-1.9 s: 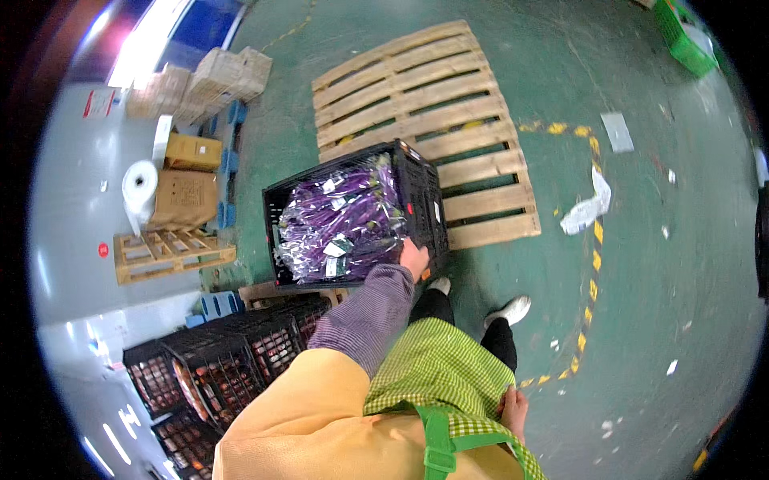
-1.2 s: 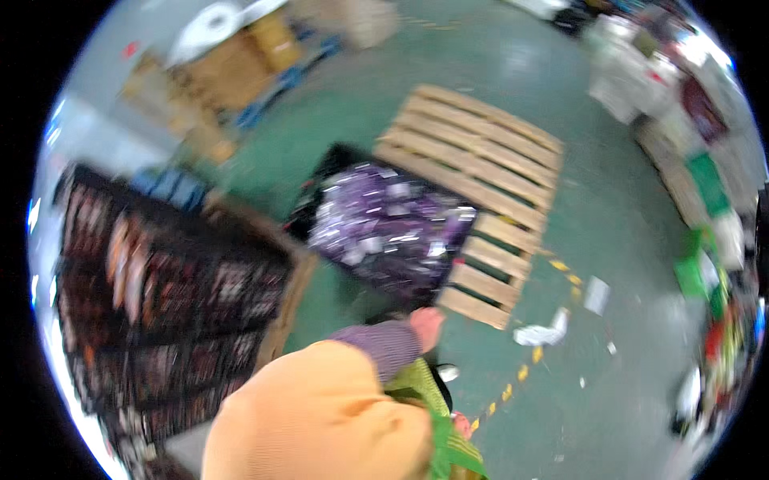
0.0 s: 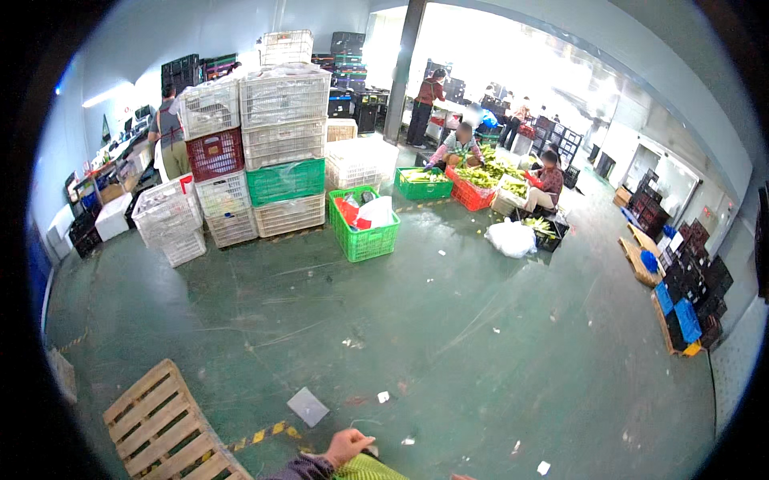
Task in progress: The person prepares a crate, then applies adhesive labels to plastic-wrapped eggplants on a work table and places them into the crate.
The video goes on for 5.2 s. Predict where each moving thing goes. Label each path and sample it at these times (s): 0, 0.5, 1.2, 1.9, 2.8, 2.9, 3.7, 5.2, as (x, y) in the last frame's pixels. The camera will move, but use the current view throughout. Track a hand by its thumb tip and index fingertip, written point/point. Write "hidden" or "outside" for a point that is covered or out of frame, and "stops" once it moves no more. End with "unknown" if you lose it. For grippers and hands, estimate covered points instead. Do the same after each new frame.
left hand: (371, 443)/(364, 444) (351, 351)/(347, 351) (387, 254)/(385, 257) (388, 206)/(388, 207) (382, 181)/(370, 188) (387, 184)/(377, 191) (366, 159)/(362, 163) (346, 130)/(346, 132)
right hand: outside/(450, 476) (483, 396)/(484, 399) (469, 254)/(469, 256) (456, 190)/(457, 190) (447, 180)/(449, 181) (433, 168)/(434, 170) (399, 142)/(400, 143) (328, 92)/(329, 93)

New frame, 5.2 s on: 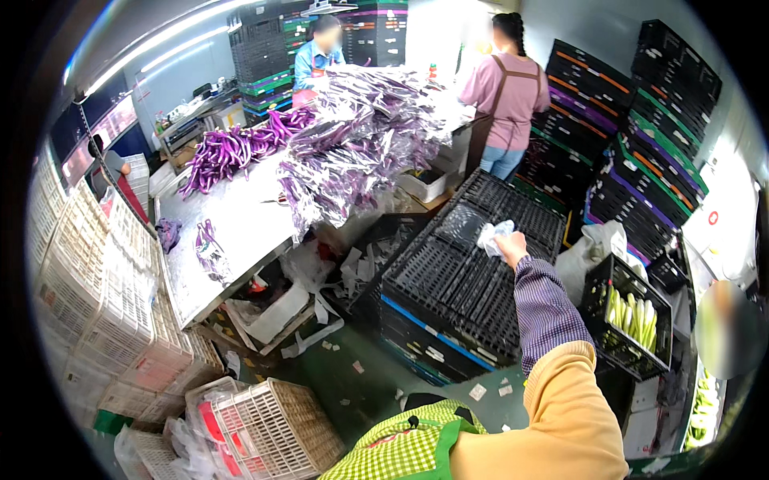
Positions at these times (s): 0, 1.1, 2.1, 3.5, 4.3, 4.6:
black folding crate: (475, 264) (272, 305) (254, 452) (264, 449) (285, 439) (278, 443)
clear plastic liner bag: (490, 235) (269, 287) (234, 451) (200, 469) stops
left hand: (334, 452)/(331, 455) (303, 466)/(310, 470) outside (263, 466)/(263, 468) outside outside
right hand: (499, 238)/(507, 242) (323, 276)/(307, 230) (287, 431)/(282, 434) (267, 421)/(259, 410) (265, 417)/(250, 407) (246, 415)/(235, 402)

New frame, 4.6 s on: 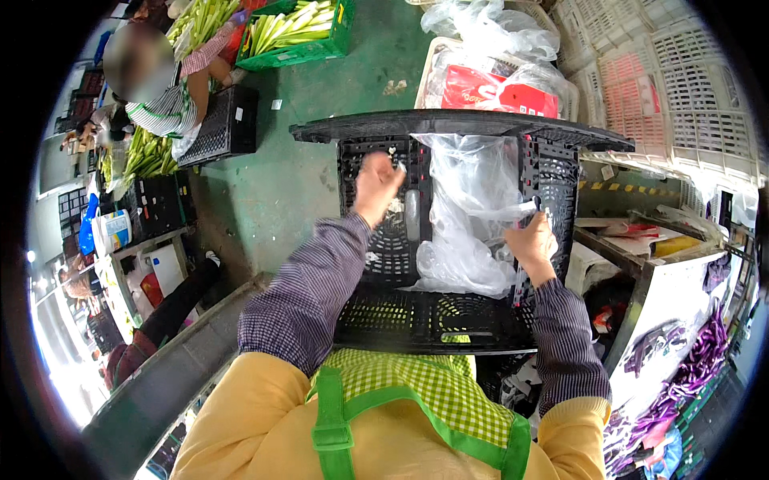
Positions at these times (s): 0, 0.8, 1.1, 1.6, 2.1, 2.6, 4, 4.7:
black folding crate: (454, 234) (478, 228) (480, 226) (466, 230) (461, 219) (468, 217) (453, 229) (444, 221)
left hand: (402, 171)/(388, 163) (440, 228)/(414, 216) (429, 227)/(408, 221) (332, 210)/(325, 224) (324, 131)/(312, 132) (318, 124)/(310, 127) (326, 281)/(313, 268) (309, 296)/(303, 282)
right hand: (512, 230)/(536, 222) (588, 240)/(604, 238) (589, 245)/(595, 232) (610, 234)/(631, 229) (449, 247)/(468, 221) (612, 216)/(628, 221) (589, 304)/(590, 309) (478, 243)/(525, 198)

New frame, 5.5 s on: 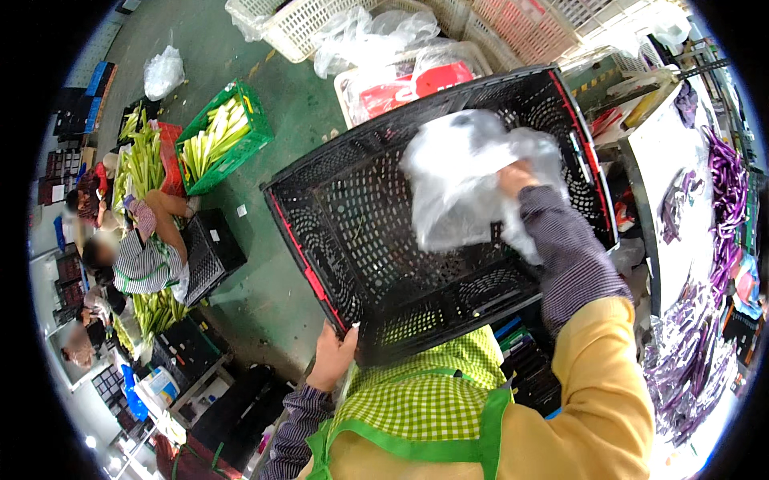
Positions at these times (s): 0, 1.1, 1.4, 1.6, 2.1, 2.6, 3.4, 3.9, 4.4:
black folding crate: (439, 216) (481, 229) (555, 232) (703, 198) stops
clear plastic liner bag: (475, 180) (436, 213) (460, 211) (502, 196) stops
left hand: (355, 331)/(345, 319) (341, 281)/(304, 250) (349, 281)/(342, 255) (432, 270)/(442, 254) (656, 262)/(659, 265) (673, 285)/(675, 286) (656, 317)/(681, 309) (662, 331)/(679, 317) (683, 292)/(679, 283)
right hand: (495, 175)/(497, 169) (427, 262)/(417, 252) (485, 327)/(493, 329) (532, 340)/(540, 341) (626, 327)/(627, 329) (602, 339)/(600, 341) (572, 273)/(566, 269) (582, 293)/(580, 292) (582, 299)/(578, 298)

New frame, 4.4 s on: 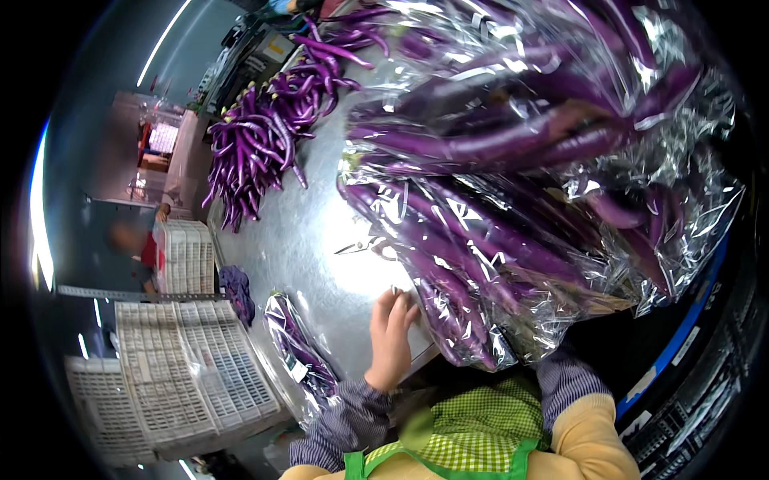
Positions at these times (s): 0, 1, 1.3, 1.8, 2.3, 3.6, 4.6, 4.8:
strip of adhesive labels: hidden (395, 437) (370, 429) (364, 417) (361, 423) (377, 417) (372, 383) (358, 384)
plastic-wrapped eggplant pack: (433, 288) (350, 322) (332, 327) (332, 327) (332, 327) (332, 327) (263, 371) (229, 404)
green and white label: hidden hidden hidden (339, 458) (328, 449) (315, 410) (264, 374) (264, 374)
left hand: (397, 299)/(399, 287) (350, 330)/(344, 324) (369, 418)/(325, 378) (359, 397)/(367, 389) (353, 413)/(347, 406) (386, 413)/(390, 412) (350, 377)/(349, 370) (347, 378)/(349, 376)
right hand: (509, 328)/(512, 323) (419, 453)/(412, 437) (368, 428)/(366, 395) (357, 433)/(351, 386) (358, 422)/(351, 396) (339, 373)/(341, 370) (340, 288)/(323, 242) (481, 152)/(462, 80)

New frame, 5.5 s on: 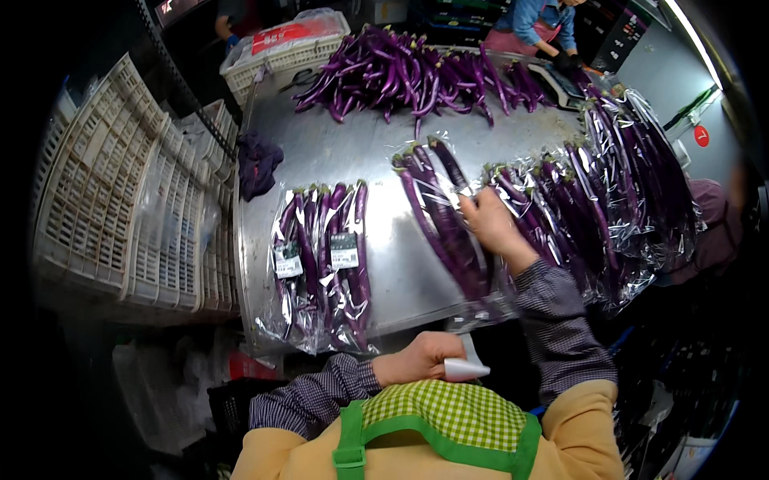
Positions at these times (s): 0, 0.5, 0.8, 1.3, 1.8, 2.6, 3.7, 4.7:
strip of adhesive labels: (466, 360) (431, 320) (433, 326) (429, 329) (412, 356) (412, 289) (459, 305) (454, 314)
plastic-wrapped eggplant pack: (445, 222) (403, 246) (403, 246) (403, 246) (406, 266) (361, 224) (374, 249) (374, 249)
plastic-wrapped eggplant pack: hidden (525, 235) (525, 235) (525, 235) (525, 235) (537, 236) (431, 228) (431, 228)
green and white label: hidden (435, 319) (436, 312) (425, 314) (405, 264) hidden (373, 242) (373, 242)
left hand: (460, 374)/(460, 366) (423, 300)/(425, 302) (432, 302)/(424, 280) (432, 312)/(427, 312) (406, 358)/(397, 354) (391, 249)/(389, 252) (462, 299)/(463, 299) (459, 296)/(452, 287)
right hand: (460, 199)/(478, 205) (446, 294)/(440, 279) (443, 313)/(440, 299) (438, 298)/(438, 295) (405, 249)/(418, 230) (560, 261)/(572, 254) (482, 302)/(483, 278) (464, 292)/(462, 285)

